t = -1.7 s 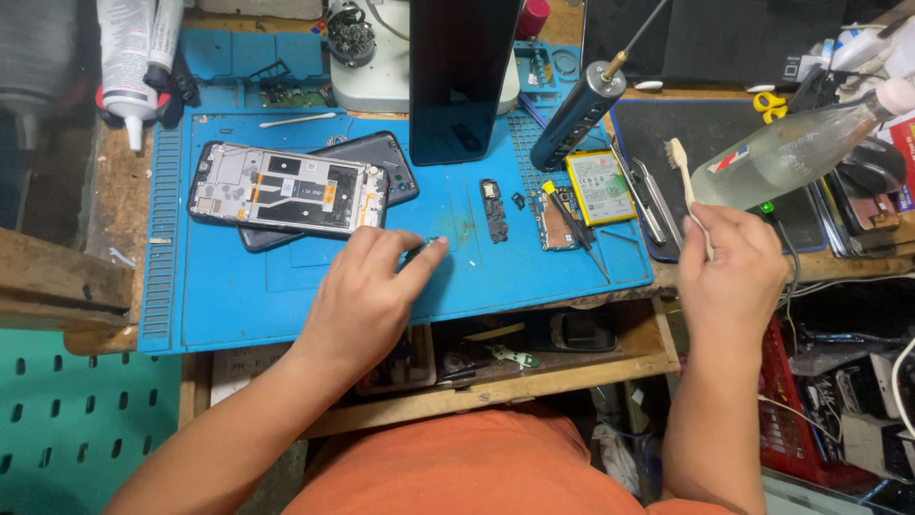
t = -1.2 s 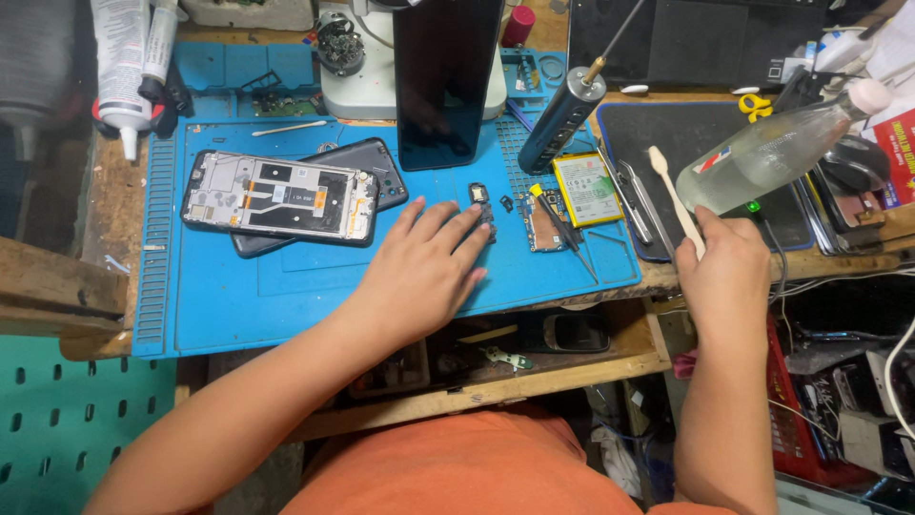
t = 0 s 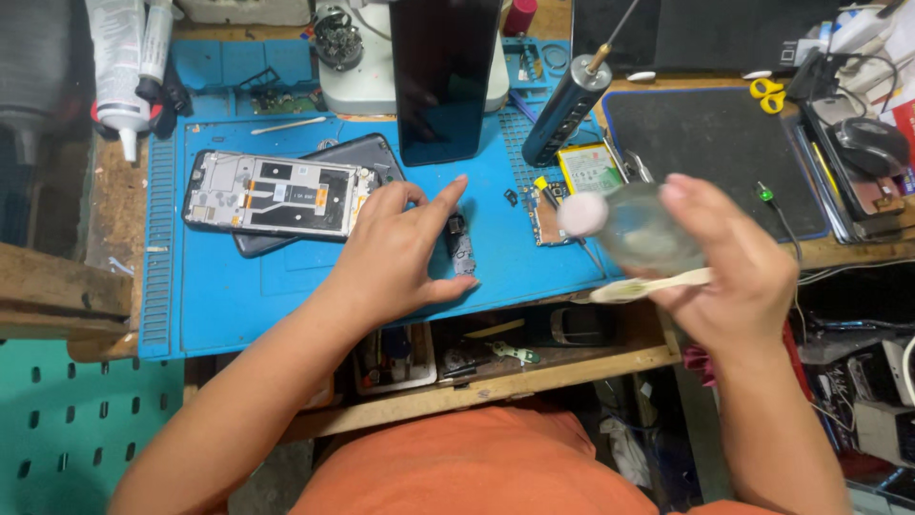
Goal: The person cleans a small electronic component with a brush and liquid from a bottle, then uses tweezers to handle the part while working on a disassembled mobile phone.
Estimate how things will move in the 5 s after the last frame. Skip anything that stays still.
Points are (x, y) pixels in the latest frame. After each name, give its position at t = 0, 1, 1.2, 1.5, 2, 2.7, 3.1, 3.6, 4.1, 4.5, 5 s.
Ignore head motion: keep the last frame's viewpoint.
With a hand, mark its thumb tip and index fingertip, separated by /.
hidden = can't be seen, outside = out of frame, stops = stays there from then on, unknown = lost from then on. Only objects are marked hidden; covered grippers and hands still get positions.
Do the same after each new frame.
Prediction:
cream toothbrush: (669, 282) (581, 296) (583, 315) (586, 311) (834, 194) (780, 183) (529, 266) (519, 273) (506, 263) (522, 283) (506, 263)
clear bottle with pink cap: (643, 229) (586, 232) (591, 244) (597, 241) (776, 161) (747, 131) stops
black phone speaker module: (459, 245) (466, 264) (468, 265) (475, 267) (458, 246) (459, 241) (460, 243) (463, 241) (467, 242) (459, 236) (465, 244)
left hand: (469, 285)/(462, 180) (478, 306)/(472, 171) (475, 302)/(473, 173) (485, 307)/(483, 171) (469, 281)/(458, 166) (465, 279)/(453, 178) (470, 279)/(449, 212) (474, 280)/(447, 221) stops
right hand: (623, 266)/(671, 195) (591, 262)/(555, 214) (602, 261)/(558, 227) (598, 265)/(565, 225) (713, 200)/(852, 148) (720, 226)/(760, 185) (554, 295)/(545, 255) (562, 316)/(529, 269) (541, 320)/(506, 269) (550, 327)/(509, 272) (547, 316)/(508, 271)

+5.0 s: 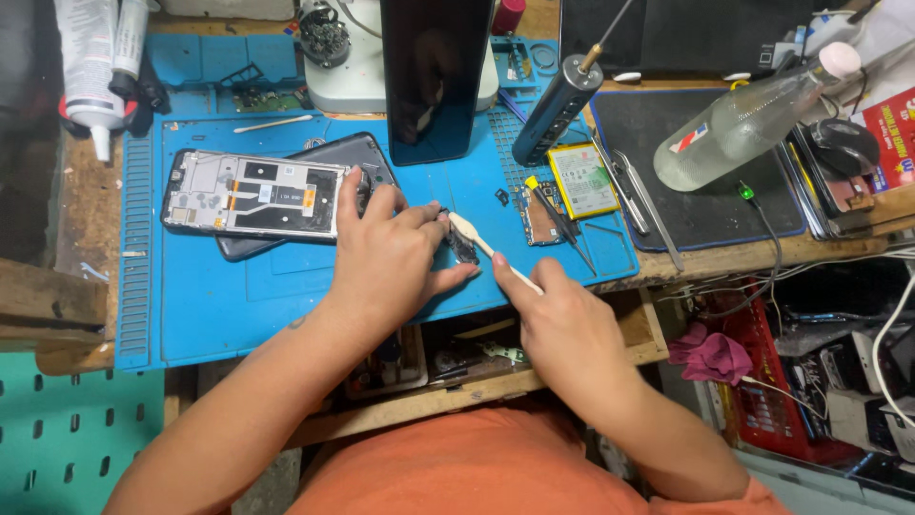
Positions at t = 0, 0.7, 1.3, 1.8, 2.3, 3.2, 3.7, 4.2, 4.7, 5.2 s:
cream toothbrush: (502, 262) (519, 287) (518, 281) (495, 252) (510, 260) (577, 206) (538, 220) (515, 240) (520, 242) (515, 249)
left hand: (469, 273)/(439, 221) (469, 275)/(436, 225) (466, 273)/(433, 221) (466, 274)/(433, 230) (448, 289)/(427, 156) (444, 287)/(459, 165) (441, 292)/(441, 158) stops
right hand: (543, 315)/(503, 270) (539, 314)/(502, 269) (546, 316)/(503, 273) (538, 293)/(494, 252) (558, 268)/(522, 248) (613, 227)/(598, 200) (571, 250)/(543, 230) (561, 258)/(530, 241) stops

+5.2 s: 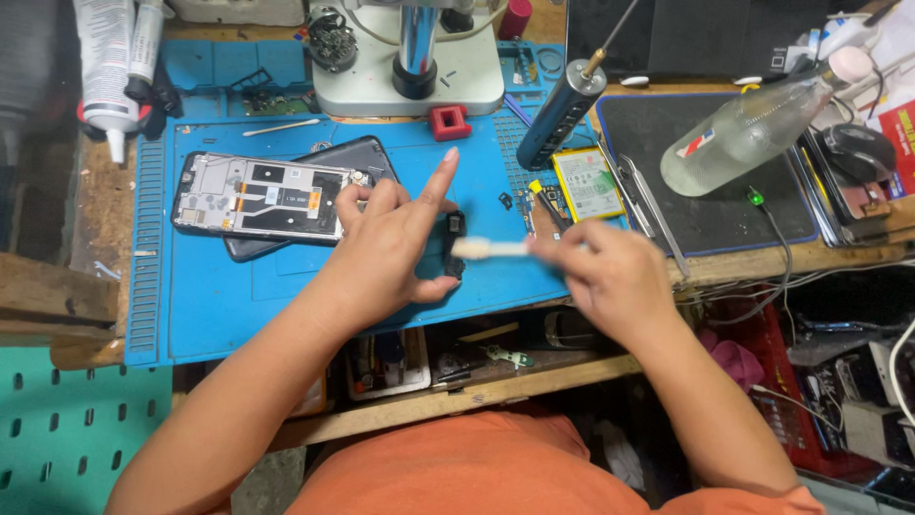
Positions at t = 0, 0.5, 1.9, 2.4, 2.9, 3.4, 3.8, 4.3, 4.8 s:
cream toothbrush: (520, 249) (628, 201) (641, 182) stops
black phone speaker module: (453, 245) (448, 243) (436, 236) stops
tiny black rubber gasket: (508, 203) (508, 203) (508, 203) (498, 203) (498, 207) (422, 243) (424, 242) (426, 254) (420, 252)
left hand: (449, 292)/(450, 156) (448, 288)/(438, 160) (384, 269)/(384, 263) (397, 286)/(378, 272) (411, 278)/(397, 261) (410, 257)/(416, 240) stops
right hand: (573, 257)/(540, 241) (653, 217)/(653, 187) (522, 223)/(520, 211) (509, 213)/(516, 201) (514, 217)/(513, 204) (451, 255)/(441, 238) (445, 250)/(438, 234) (444, 257)/(436, 239) (434, 272)/(433, 250)

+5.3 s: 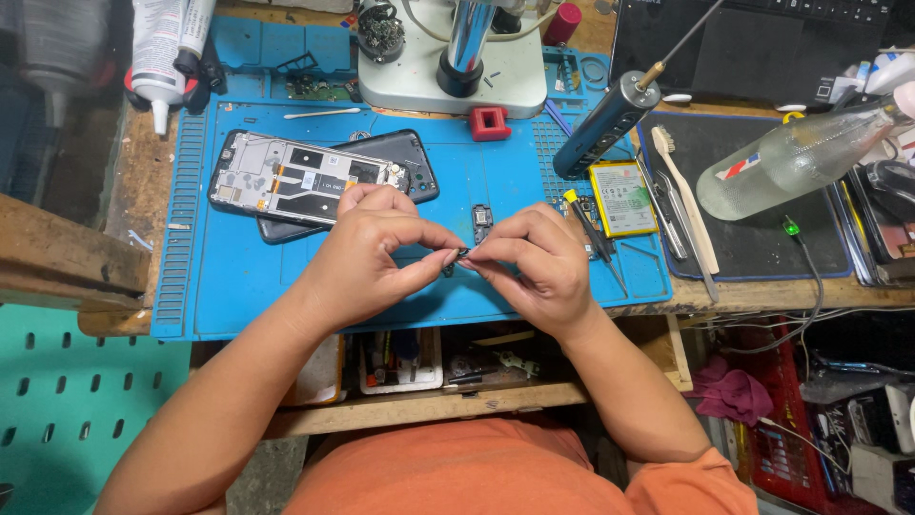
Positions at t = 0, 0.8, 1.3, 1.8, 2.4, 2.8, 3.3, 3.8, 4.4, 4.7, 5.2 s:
small teal circuit board: (448, 266) (445, 255) (445, 250) (462, 263) (465, 263) (465, 260) (466, 259) (468, 257) (467, 258) (466, 262) (465, 266)
left hand: (449, 266)/(453, 251) (445, 287)/(434, 222) (441, 269)/(446, 234) (445, 267)/(438, 261) (450, 273)/(447, 265) (450, 273)/(447, 265) (448, 279)/(443, 269) (442, 279)/(446, 265) (442, 279)/(448, 268) (449, 284)/(449, 277) (452, 277)/(443, 269)
right hand: (464, 264)/(476, 250) (481, 258)/(488, 248) (486, 257)/(490, 250) (469, 287)/(468, 277) (472, 289)/(468, 276) (477, 283)/(476, 270) (479, 283)/(481, 272) (473, 280)/(474, 268) (481, 272)/(480, 267) (476, 279)/(479, 271) (473, 287)/(471, 268)

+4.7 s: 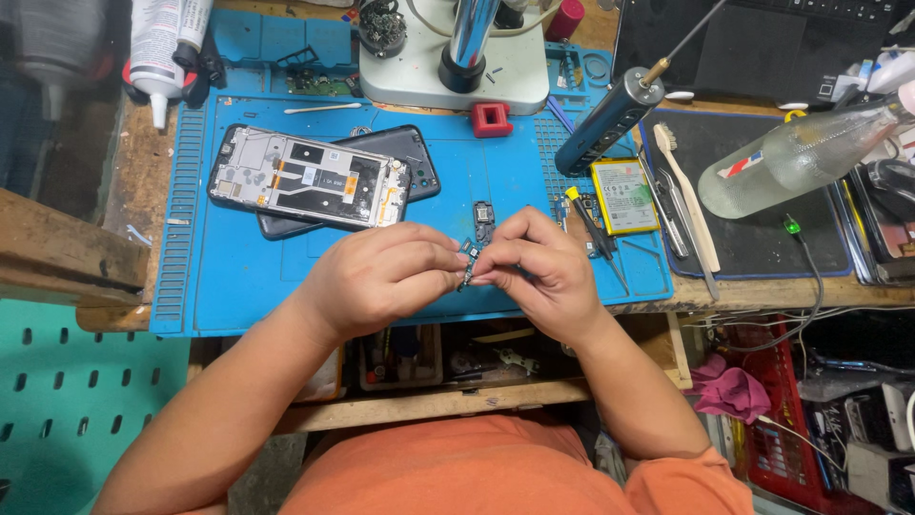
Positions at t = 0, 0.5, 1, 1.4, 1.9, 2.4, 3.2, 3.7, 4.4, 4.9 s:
small teal circuit board: (467, 260) (466, 264) (466, 264) (459, 248) (460, 250) (467, 252) (465, 254) (471, 253) (477, 257) (456, 229)
left hand: (450, 283)/(450, 275) (453, 276)/(444, 267) (460, 273)/(454, 257) (448, 253)/(452, 230) (451, 270)/(460, 243) (452, 252)/(457, 244) (452, 264)/(449, 257) (450, 254)/(461, 242) (452, 269)/(470, 241) (445, 246)/(439, 237)
right hand: (477, 277)/(480, 269) (475, 285)/(472, 266) (478, 268)/(474, 252) (477, 260)/(467, 235) (475, 262)/(479, 245) (478, 266)/(481, 250) (483, 273)/(477, 246) (484, 268)/(492, 215) (501, 254)/(506, 242) (535, 219)/(542, 206)

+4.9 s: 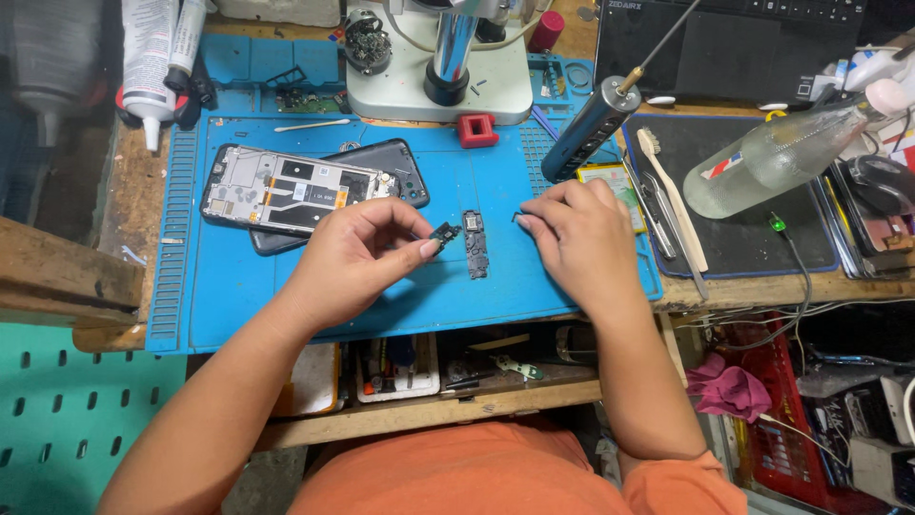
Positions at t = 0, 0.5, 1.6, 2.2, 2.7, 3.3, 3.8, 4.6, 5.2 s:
small teal circuit board: (443, 235) (449, 228) (460, 241) (461, 244) (461, 247) (462, 243) (462, 245) (460, 243) (457, 240)
tiny black rubber gasket: (518, 216) (507, 224) (462, 264) (465, 260) (464, 264) (466, 258) (465, 258) hidden hidden
left hand: (432, 252)/(427, 243) (439, 247)/(441, 210) (446, 266)/(456, 255) (447, 265)/(451, 260) (447, 272)/(452, 264) (450, 266)/(455, 256) (449, 270)/(454, 260) (445, 262)/(447, 255) (444, 261)/(445, 249)
right hand: (521, 222)/(528, 209) (513, 230)/(519, 218) (461, 275)/(472, 265) (470, 268)/(479, 258) (470, 271)/(471, 254) (477, 269)/(478, 254) (474, 269)/(477, 254) (475, 280)/(471, 264) (479, 268)/(482, 252)

